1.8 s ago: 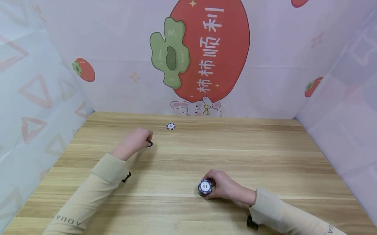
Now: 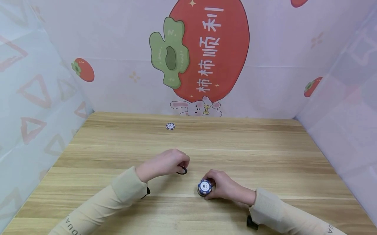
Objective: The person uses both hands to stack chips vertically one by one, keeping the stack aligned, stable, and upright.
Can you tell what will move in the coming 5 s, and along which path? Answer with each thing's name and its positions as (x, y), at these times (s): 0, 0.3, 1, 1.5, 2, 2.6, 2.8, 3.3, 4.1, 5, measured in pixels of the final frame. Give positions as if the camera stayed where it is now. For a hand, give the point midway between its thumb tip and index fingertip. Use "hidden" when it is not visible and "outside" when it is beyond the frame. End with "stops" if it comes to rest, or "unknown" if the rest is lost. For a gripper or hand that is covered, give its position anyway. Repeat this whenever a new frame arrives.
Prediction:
dark purple 500 poker chip: (182, 170) (185, 173) (193, 175) (199, 178) (205, 184) stops
left hand: (182, 172) (185, 173) (190, 172) (196, 176) (201, 181) (202, 182) (201, 182) (198, 173) (181, 141) (169, 125)

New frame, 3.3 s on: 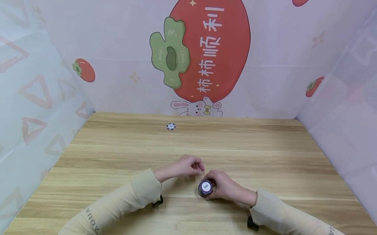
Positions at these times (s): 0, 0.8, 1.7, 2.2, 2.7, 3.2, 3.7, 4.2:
blue and white 10 poker chip: (171, 127) (171, 127) (172, 126) (173, 127) (174, 129) (174, 130) (176, 134) (179, 141)
left hand: (199, 173) (182, 142) (170, 126) (170, 128) (169, 130) (170, 128) (172, 133) (176, 141)

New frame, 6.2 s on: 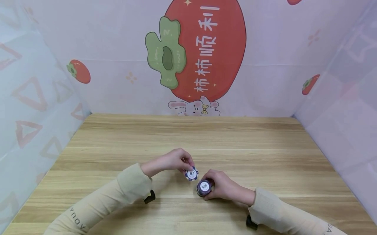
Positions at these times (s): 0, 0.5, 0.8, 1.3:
blue and white 10 poker chip: (191, 174) (198, 179) (202, 181) (205, 184)
left hand: (190, 171) (196, 176) (199, 178) (202, 181)

